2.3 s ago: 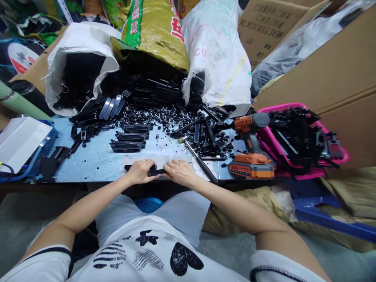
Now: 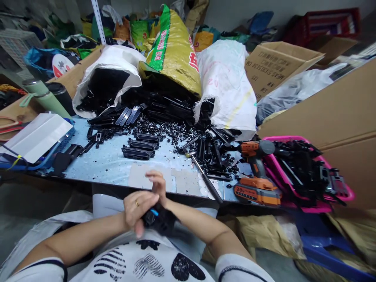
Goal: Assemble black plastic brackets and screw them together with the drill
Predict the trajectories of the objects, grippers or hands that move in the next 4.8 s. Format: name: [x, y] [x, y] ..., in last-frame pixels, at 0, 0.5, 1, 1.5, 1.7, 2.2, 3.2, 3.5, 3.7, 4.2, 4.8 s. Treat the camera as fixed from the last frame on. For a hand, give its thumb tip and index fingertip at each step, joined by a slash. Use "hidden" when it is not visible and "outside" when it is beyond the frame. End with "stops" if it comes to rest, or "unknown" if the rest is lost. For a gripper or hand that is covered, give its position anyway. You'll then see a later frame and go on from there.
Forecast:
black plastic folding bracket: hidden hidden [177, 122] [171, 150] [158, 177] [156, 169] [162, 174] [159, 172] [156, 178] [155, 181] [164, 181]
right hand: [145, 186]/[143, 177] [154, 129]/[155, 123] [173, 130]/[174, 129] [173, 155]/[176, 149] [160, 184]/[163, 176] [160, 171]/[157, 159] [158, 178]/[160, 163] [156, 176]/[158, 161] [164, 158]/[164, 150] [188, 144]/[185, 144] [171, 189]/[172, 181]

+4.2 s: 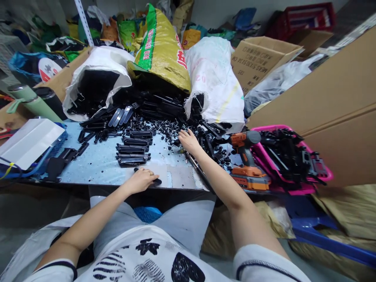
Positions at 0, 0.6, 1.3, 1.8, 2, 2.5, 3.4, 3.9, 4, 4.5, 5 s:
black plastic folding bracket: [150, 178] [159, 177] [159, 177] [153, 173] [153, 173] [153, 173] [153, 173] [149, 173] [150, 173] [160, 176] [161, 176]
left hand: [152, 180]/[158, 176] [156, 174]/[158, 169] [159, 183]/[156, 173] [170, 148]/[172, 147] [163, 147]/[165, 147] [135, 170]/[138, 168] [136, 175]/[138, 169] [136, 174]/[138, 168] [135, 175]/[138, 168] [162, 182]/[162, 169] [162, 183]/[161, 172]
right hand: [181, 141]/[178, 140] [167, 185]/[167, 177] [164, 181]/[168, 177] [179, 149]/[177, 148] [173, 144]/[173, 140] [169, 142]/[170, 142] [162, 151]/[162, 150] [164, 169]/[163, 170] [165, 172]/[164, 172] [164, 172]/[162, 172] [166, 182]/[162, 172]

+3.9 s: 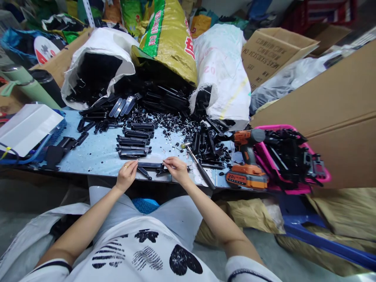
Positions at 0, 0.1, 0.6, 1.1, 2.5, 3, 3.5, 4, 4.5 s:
orange and grey cordless drill: [248, 157] [248, 157] [248, 157] [248, 157] hidden [245, 156] [164, 108] [142, 106] [133, 112]
black plastic folding bracket: [150, 167] [151, 167] [161, 170] [161, 170] [130, 165] stops
left hand: [136, 167]/[139, 161] [136, 167]/[139, 161] [163, 175]/[162, 163] [162, 176]/[161, 166] [146, 160]/[137, 146] [154, 136]/[144, 127] [159, 141]/[151, 130] [159, 142]/[150, 130] [157, 143]/[149, 132]
right hand: [165, 163]/[164, 164] [166, 166]/[165, 166] [165, 166]/[163, 165] [166, 176]/[162, 166] unknown

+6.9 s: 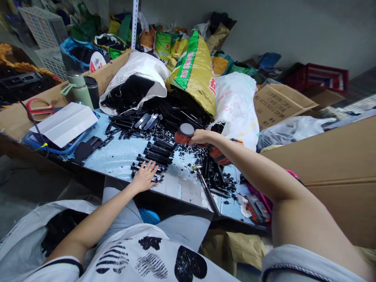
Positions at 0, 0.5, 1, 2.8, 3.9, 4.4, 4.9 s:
orange and grey cordless drill: [203, 141] [198, 147] [195, 153] [258, 193] [255, 189] stops
bunch of black plastic brackets: [156, 158] [156, 158] [156, 158] [156, 158] [140, 185] [103, 200] [73, 232]
left hand: [158, 183]/[158, 165] [159, 180]/[156, 162] [159, 180]/[156, 163] [141, 172]/[136, 167] [130, 189]/[131, 186] [85, 212]/[96, 202] unknown
right hand: [190, 145]/[192, 143] [187, 152]/[189, 151] [184, 158]/[184, 156] [258, 181]/[269, 182] [142, 179]/[143, 165] [96, 206]/[97, 186] [85, 230]/[83, 217]

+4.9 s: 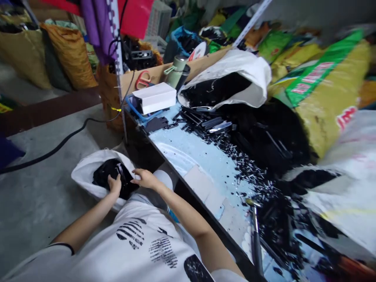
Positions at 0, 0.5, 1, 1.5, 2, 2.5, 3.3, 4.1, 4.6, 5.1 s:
short black plastic link: hidden hidden hidden hidden [223, 134] [234, 187] [239, 205] [217, 197] [219, 196] [226, 183]
right hand: [132, 183]/[132, 173] [187, 192]/[184, 190] [232, 163]/[229, 160] [235, 141]/[237, 137] [240, 132]/[243, 132] [241, 182]/[236, 184] [251, 203]/[247, 193] outside [338, 259]/[331, 256] [241, 165]/[245, 156]

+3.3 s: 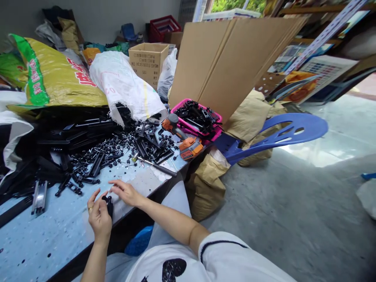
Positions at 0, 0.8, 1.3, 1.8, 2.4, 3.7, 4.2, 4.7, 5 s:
short black plastic link: [109, 206] [113, 210] [110, 210] [82, 219] [87, 217] [89, 211] [102, 213] [94, 218] [88, 221]
black plastic bracket channel: hidden hidden hidden [90, 170] [112, 191] [107, 199] [118, 198] [118, 199] [110, 199]
left hand: [103, 202]/[107, 194] [110, 197]/[103, 189] [99, 212]/[98, 211] [88, 216]/[84, 213] [86, 211]/[93, 205] [95, 209]/[93, 196] [109, 211]/[95, 207] [110, 206]/[113, 197] [107, 198]/[101, 188]
right hand: [113, 189]/[108, 185] [211, 129]/[216, 134] [149, 148]/[150, 148] [92, 172]/[85, 166] [106, 199]/[107, 191] [105, 206]/[99, 191] [130, 153]/[129, 147] unknown

